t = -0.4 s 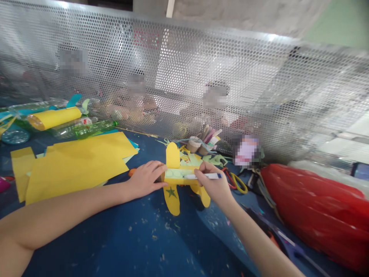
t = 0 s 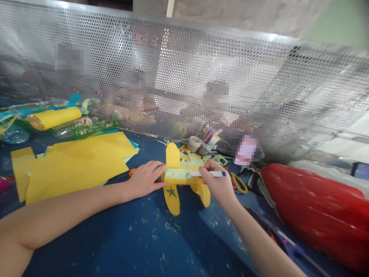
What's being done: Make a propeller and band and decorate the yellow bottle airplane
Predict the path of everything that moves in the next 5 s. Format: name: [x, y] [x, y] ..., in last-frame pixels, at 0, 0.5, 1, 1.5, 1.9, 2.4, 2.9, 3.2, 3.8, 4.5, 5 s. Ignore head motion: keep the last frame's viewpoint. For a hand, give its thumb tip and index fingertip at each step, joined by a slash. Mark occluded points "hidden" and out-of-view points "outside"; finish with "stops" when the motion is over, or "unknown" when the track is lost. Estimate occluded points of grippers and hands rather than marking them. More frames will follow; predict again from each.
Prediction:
white marker with blue end: [208, 174] [204, 175] [216, 171] [217, 169] [212, 174] [212, 174] [208, 175] [208, 175] [212, 174] [210, 174] [195, 185]
right hand: [201, 169]/[208, 175] [195, 167]/[202, 176] [210, 161]/[216, 172] [209, 158]/[208, 164] [199, 163]/[206, 172] [200, 164]/[208, 174] [197, 165]/[205, 175] [198, 168]/[206, 176] [201, 165]/[209, 174] [201, 163]/[207, 173] [188, 178]/[189, 179]

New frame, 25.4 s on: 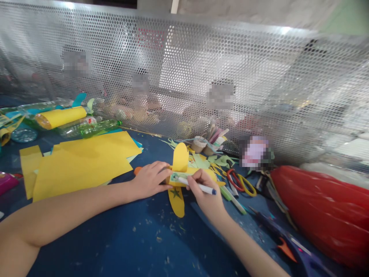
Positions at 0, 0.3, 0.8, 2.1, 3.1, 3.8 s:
left hand: [173, 186]/[171, 173] [173, 186]/[170, 173] [173, 186]/[171, 174] [170, 179]/[171, 164] [171, 181]/[171, 168] [171, 181]/[171, 168]

